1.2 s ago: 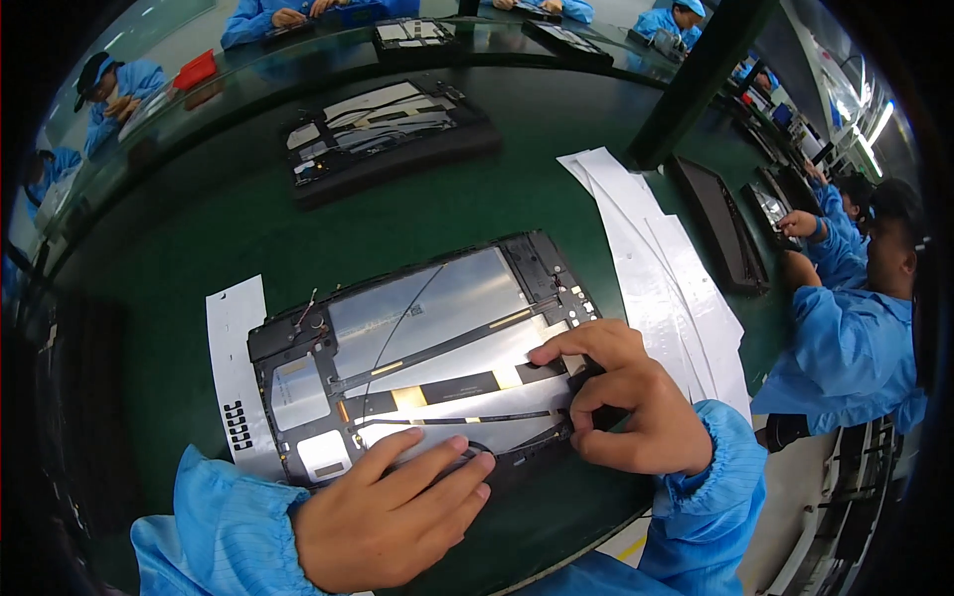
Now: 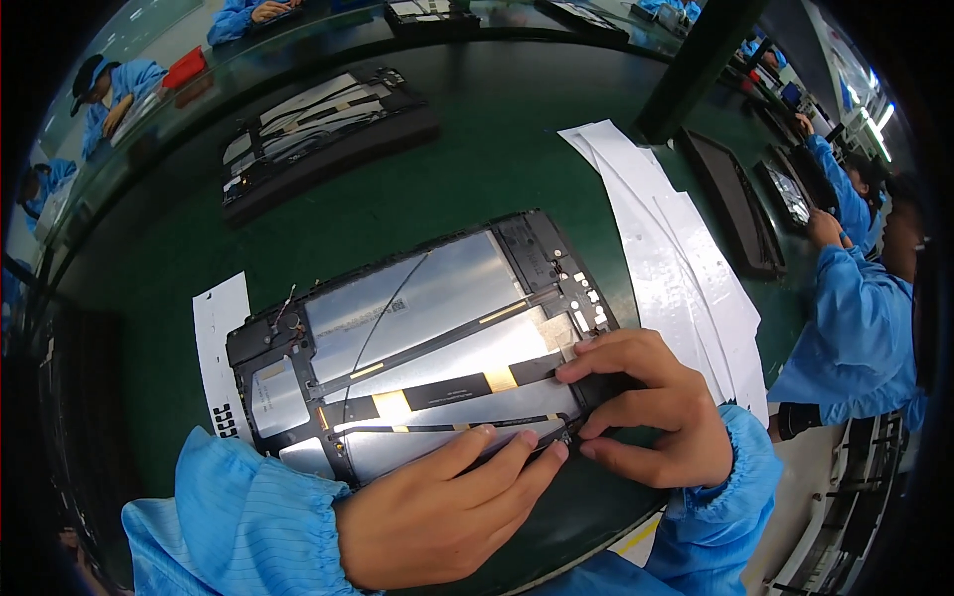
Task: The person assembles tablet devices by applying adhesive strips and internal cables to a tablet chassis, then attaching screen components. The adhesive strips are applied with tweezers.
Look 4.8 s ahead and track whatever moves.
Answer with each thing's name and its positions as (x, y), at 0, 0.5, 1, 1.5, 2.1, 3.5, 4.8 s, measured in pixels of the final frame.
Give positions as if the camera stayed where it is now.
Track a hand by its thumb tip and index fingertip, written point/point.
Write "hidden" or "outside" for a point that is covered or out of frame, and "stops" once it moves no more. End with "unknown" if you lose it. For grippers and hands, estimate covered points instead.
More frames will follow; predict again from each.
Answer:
open tablet chassis on black foam tray: (417, 350) (417, 350) (425, 362) (444, 349) (96, 361) (74, 409) (74, 409)
open tablet chassis on black foam tray: (320, 131) (320, 131) (320, 131) (320, 131) (320, 131) (320, 131) (244, 95)
left hand: (503, 515)/(524, 477) (512, 499)/(536, 461) outside (378, 517)/(311, 434) (162, 539)/(101, 522) (187, 453)/(104, 429) (198, 210)/(155, 187)
right hand: (600, 449)/(604, 435) (592, 435)/(598, 427) (629, 402)/(635, 369) (615, 339)/(623, 292) (62, 184)/(87, 162) (154, 138)/(189, 114) outside/(417, 4)

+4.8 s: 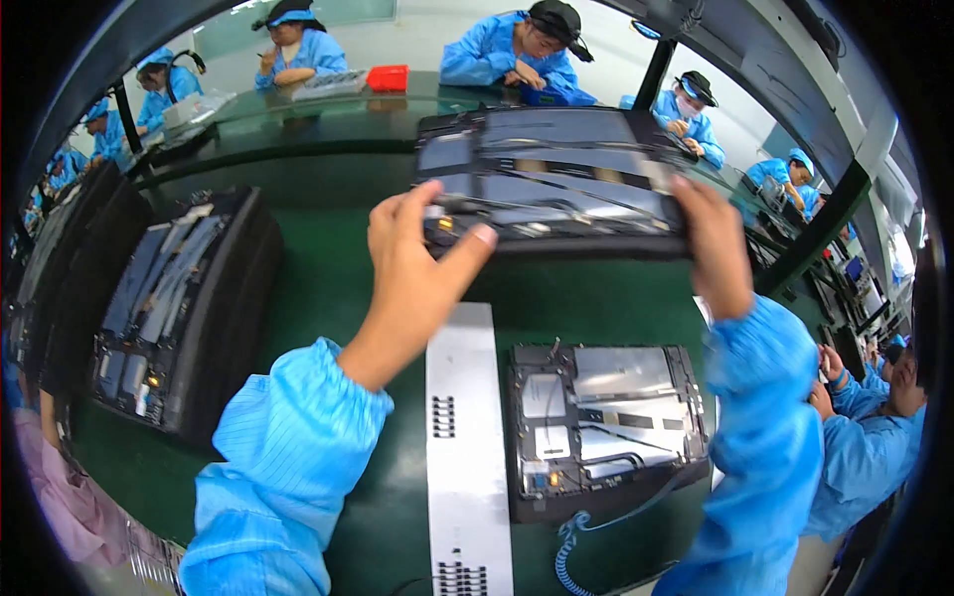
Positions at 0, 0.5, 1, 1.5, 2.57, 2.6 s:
open tablet chassis on black foam tray: (552, 179) (612, 419) (603, 421) stops
left hand: (489, 240)/(432, 186) (544, 530)/(535, 458) (449, 415)/(454, 370) (445, 416)/(444, 376) (522, 545)/(548, 541) (522, 546)/(548, 541)
right hand: (674, 178)/(663, 181) (715, 436)/(715, 416) (479, 385)/(485, 382) (449, 396)/(462, 392) (627, 526)/(637, 520) (627, 526)/(637, 520)

